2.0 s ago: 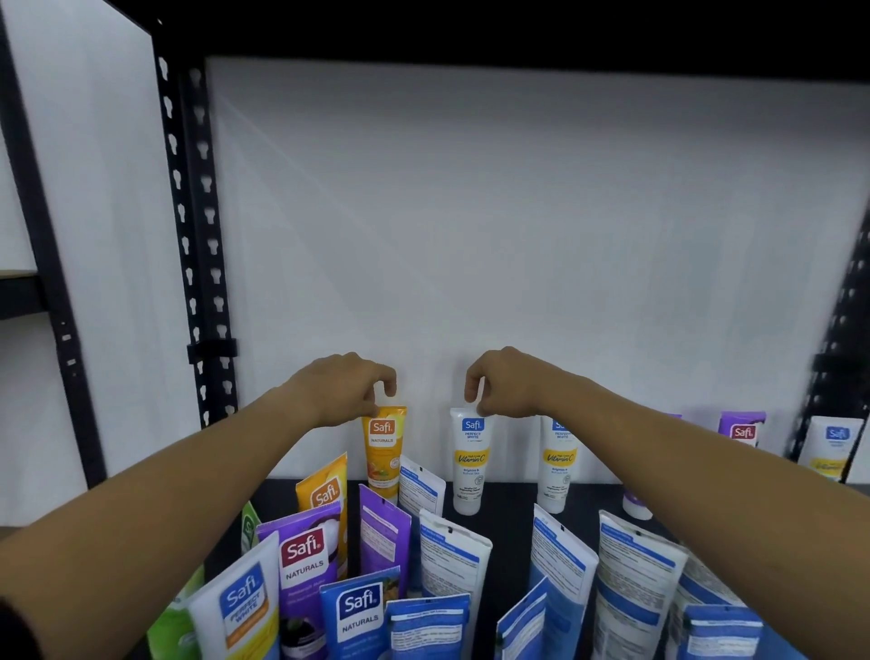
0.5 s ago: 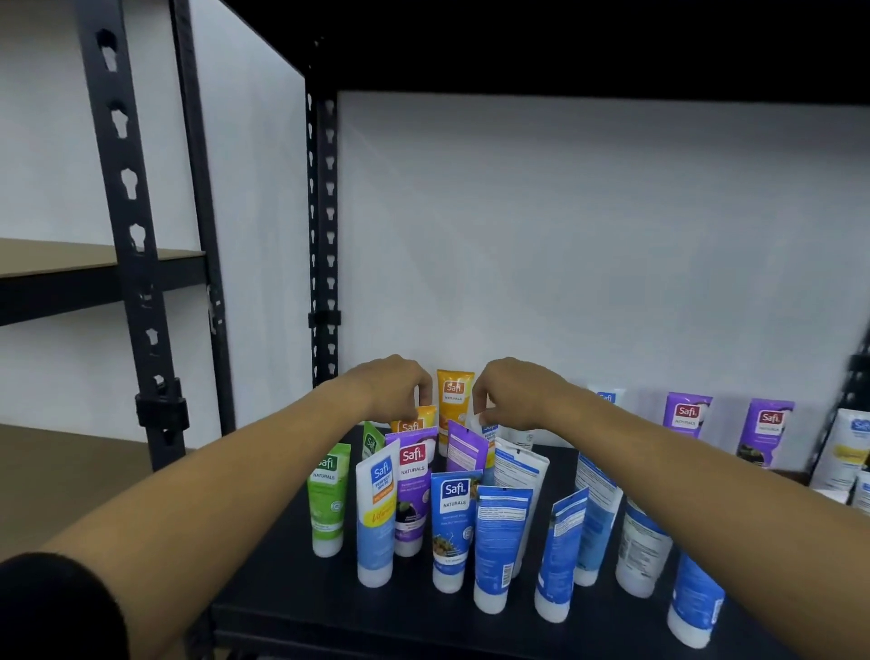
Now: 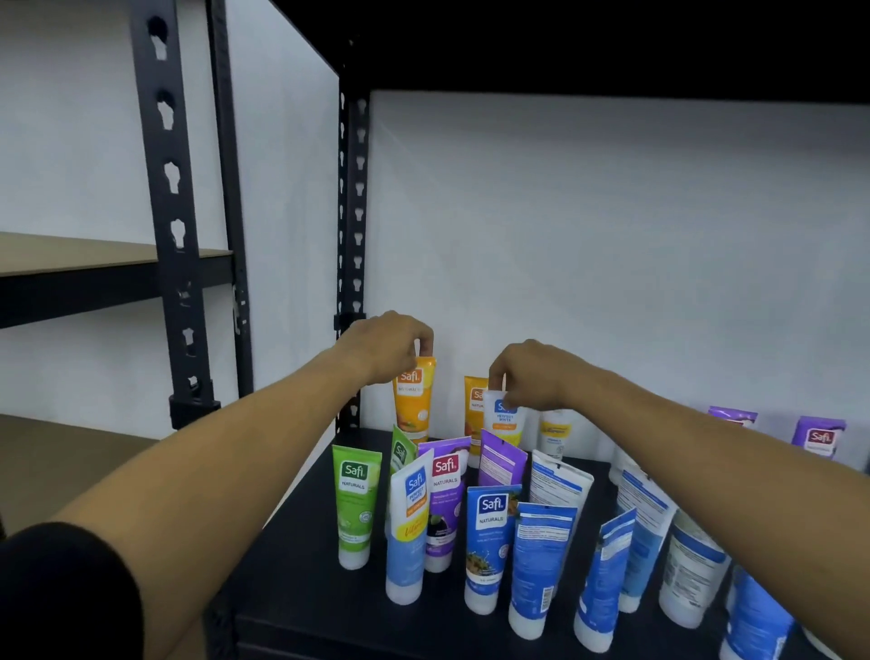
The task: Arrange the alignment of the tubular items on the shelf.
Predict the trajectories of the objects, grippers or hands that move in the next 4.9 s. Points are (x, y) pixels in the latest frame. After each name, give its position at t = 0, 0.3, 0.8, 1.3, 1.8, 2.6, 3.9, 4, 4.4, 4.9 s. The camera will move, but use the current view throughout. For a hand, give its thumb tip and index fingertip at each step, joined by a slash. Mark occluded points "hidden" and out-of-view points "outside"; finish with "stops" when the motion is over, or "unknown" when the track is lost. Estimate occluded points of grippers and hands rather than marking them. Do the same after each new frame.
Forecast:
orange Safi tube: (413, 399) (372, 398) (350, 405) (351, 412) (348, 402) (342, 400) (336, 402) stops
white, yellow and light blue Safi tube: (503, 422) (462, 404) (416, 405) (409, 411) (406, 411) (393, 412) (382, 413) stops
left hand: (414, 356)/(426, 357) (364, 345)/(385, 352) (341, 358)/(358, 357) (344, 370)/(358, 364) (360, 418)/(324, 374) (353, 425)/(326, 379) stops
right hand: (502, 405)/(491, 389) (470, 367)/(456, 357) (425, 368)/(412, 357) (418, 380)/(407, 370) (415, 383)/(405, 368) (411, 379)/(404, 366) (413, 375)/(409, 365) (421, 363)/(419, 359) (481, 381)/(469, 373) (484, 376)/(473, 374)

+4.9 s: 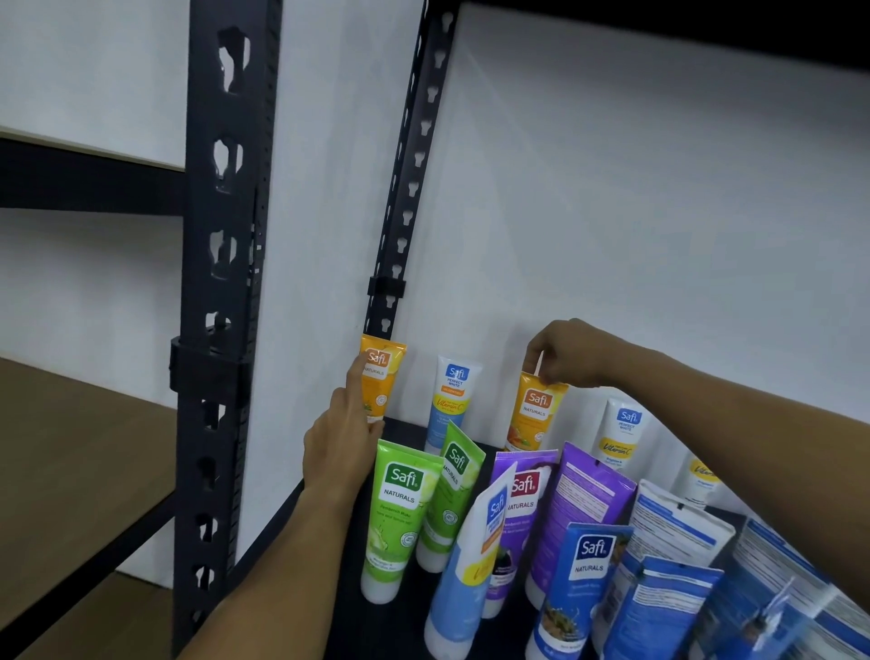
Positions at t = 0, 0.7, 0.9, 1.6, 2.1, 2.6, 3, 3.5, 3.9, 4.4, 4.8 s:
orange Safi tube: (377, 381) (377, 384) (380, 363) stops
orange Safi Naturals tube with fruit picture: (534, 414) (535, 416) (536, 432) stops
green Safi Naturals tube: (396, 521) (396, 521) (396, 521) (401, 530) (398, 527) (380, 473) (376, 428) (361, 435) (346, 425) stops
green Safi Naturals tube: (450, 495) (450, 495) (450, 495) (454, 474) (445, 492) (459, 463) (453, 432) (440, 453) stops
left hand: (380, 416)/(356, 355) (377, 413)/(343, 357) (348, 411)/(325, 390) (407, 461)/(421, 443) (389, 454)/(402, 443) (361, 395)/(384, 393) (346, 375)/(383, 367) (342, 383)/(362, 369) (363, 454)/(346, 374) (355, 448)/(345, 390) (361, 455)/(341, 392)
right hand: (544, 374)/(528, 370) (541, 379)/(525, 365) (538, 376)/(524, 363) (479, 414)/(478, 398) (463, 438)/(463, 411) (481, 395)/(471, 390) (472, 371)/(458, 370) (456, 394)/(446, 393) (452, 408)/(448, 398) stops

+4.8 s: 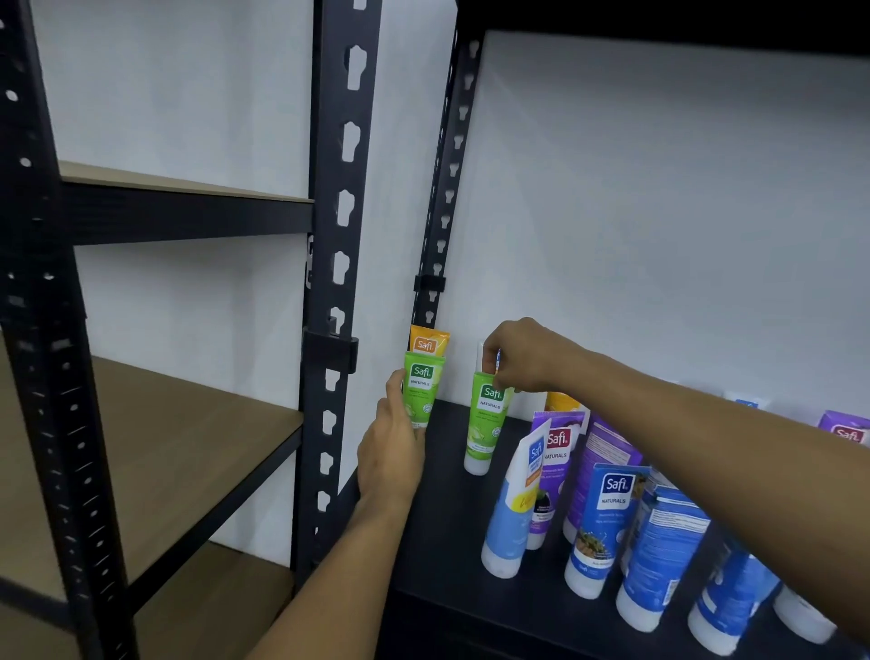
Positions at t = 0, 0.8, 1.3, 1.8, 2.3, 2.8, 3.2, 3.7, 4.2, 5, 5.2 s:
green Safi Naturals tube: (420, 391) (420, 392) (420, 392) (417, 396) (432, 376) stops
purple Safi Naturals tube: (553, 475) (553, 475) (553, 475) (553, 475) (553, 475) (553, 475) (552, 481) (548, 475) (556, 456) (599, 429) (591, 428)
purple Safi Naturals tube: (605, 452) (605, 452) (605, 452) (605, 452) (605, 452) (611, 439) (605, 438) (618, 442) (625, 435) (689, 448) (683, 449)
left hand: (418, 426)/(400, 373) (413, 431)/(398, 377) (411, 431)/(396, 375) (417, 439)/(393, 384) (505, 378)/(507, 380) (564, 389)/(559, 385) (570, 416)/(564, 405) (559, 409)/(556, 405) (567, 386)/(566, 384) (605, 380)/(600, 374) (597, 383)/(590, 376)
right hand: (495, 384)/(491, 374) (497, 377)/(488, 372) (496, 379)/(490, 372) (516, 359)/(513, 352) (602, 389)/(604, 380) (614, 423)/(629, 400) (611, 418)/(609, 402) (619, 405)/(628, 416) (631, 396)/(617, 367) (692, 387)/(683, 380) (683, 389)/(674, 381)

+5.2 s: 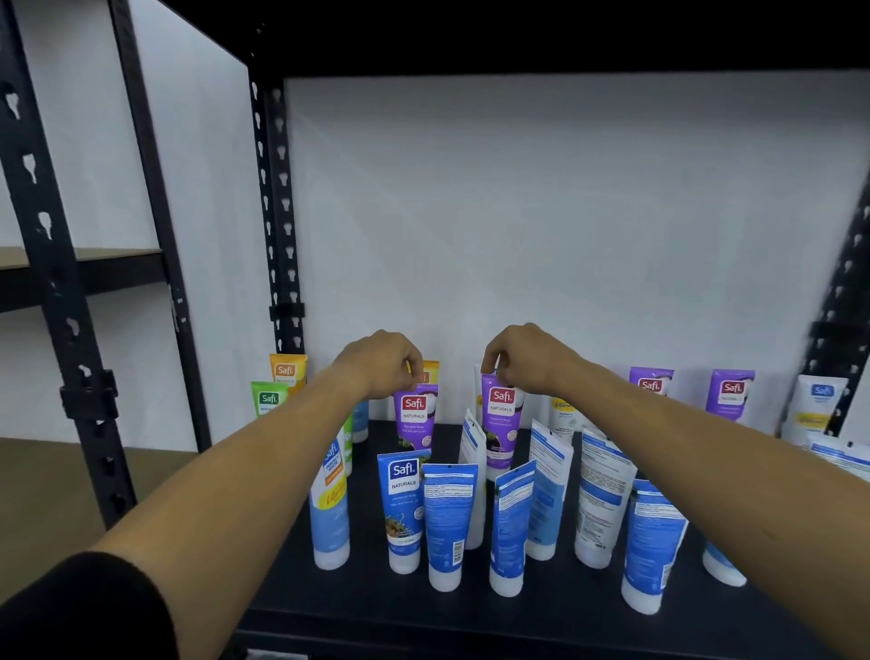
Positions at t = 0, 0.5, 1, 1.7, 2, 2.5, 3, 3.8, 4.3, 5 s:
left hand: (418, 380)/(415, 375) (420, 390)/(419, 380) (421, 390)/(420, 378) (424, 399)/(427, 374) (426, 395)/(428, 375) (427, 394)/(429, 374) (419, 383)/(423, 359) (410, 416)/(412, 404) (427, 377)/(433, 357) (425, 376)/(428, 369)
right hand: (492, 373)/(489, 366) (484, 383)/(481, 370) (486, 381)/(484, 369) (488, 383)/(485, 371) (489, 383)/(484, 371) (488, 384)/(484, 374) (490, 368)/(477, 358) (491, 392)/(477, 381) (504, 379)/(497, 363) (487, 394)/(489, 375)

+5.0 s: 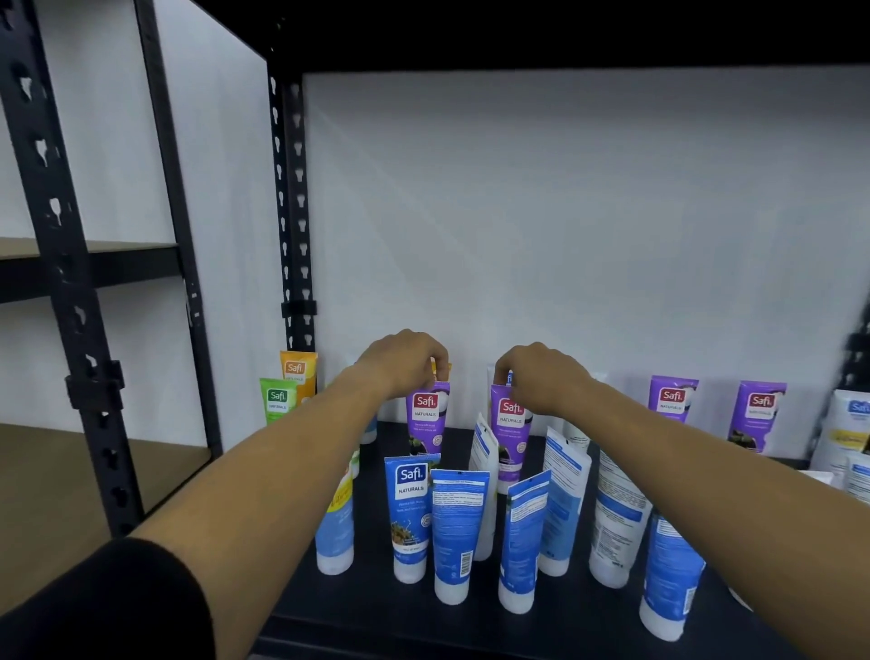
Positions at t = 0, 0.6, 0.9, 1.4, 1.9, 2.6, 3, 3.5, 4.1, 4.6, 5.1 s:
purple Safi Naturals tube: (510, 434) (510, 434) (521, 407) stops
blue Safi Naturals tube: (411, 518) (411, 518) (411, 518) (411, 518) (402, 513) (383, 509) (443, 386) (591, 335) (628, 381) (619, 423) (607, 435)
blue Safi Naturals tube: (457, 535) (457, 535) (457, 535) (457, 535) (447, 541) (462, 516) (559, 363) (697, 338) (717, 382) (717, 417) (711, 435)
left hand: (436, 378)/(440, 371) (436, 379)/(440, 370) (430, 379)/(438, 361) (419, 449)/(429, 435) (399, 451)/(412, 446) (373, 438)/(398, 426) (434, 314)/(461, 305) (605, 267)/(616, 249) (640, 325)/(651, 322) (623, 377)/(636, 374) (616, 397)/(625, 390)
right hand: (500, 399)/(503, 378) (502, 397)/(501, 379) (503, 383)/(497, 365) (463, 446)/(456, 430) (433, 483)/(466, 483) (476, 453)/(443, 447) (581, 293)/(563, 259) (713, 273)/(695, 250) (732, 331)/(712, 313) (730, 373)/(710, 362) (716, 392)/(698, 374)

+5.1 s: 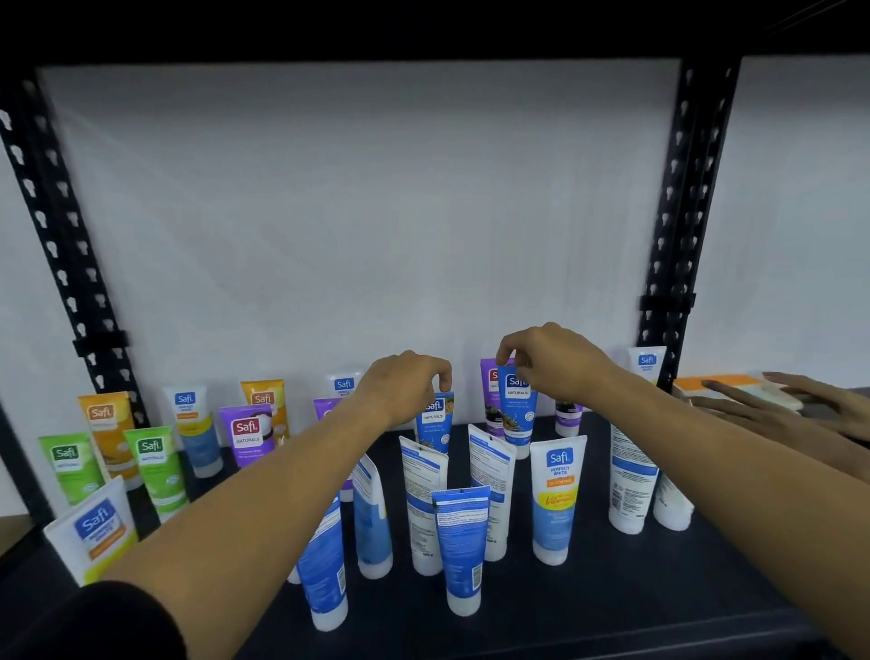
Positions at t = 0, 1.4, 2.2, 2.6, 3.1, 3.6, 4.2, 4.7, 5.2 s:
blue Safi Naturals tube: (518, 411) (518, 438) (514, 442) (519, 445) (517, 443) (513, 451) stops
left hand: (434, 391)/(443, 382) (429, 404)/(435, 397) (430, 406)/(435, 397) (432, 406)/(436, 396) (432, 407)/(436, 396) (424, 403)/(433, 384) (372, 417)/(380, 406) (285, 516)/(291, 487) (314, 522)/(323, 502)
right hand: (516, 372)/(503, 357) (518, 396)/(509, 387) (512, 397)/(500, 389) (516, 398)/(506, 390) (516, 398)/(504, 390) (515, 397)/(505, 380) (475, 399)/(462, 402) (408, 477)/(396, 454) (434, 519)/(447, 479)

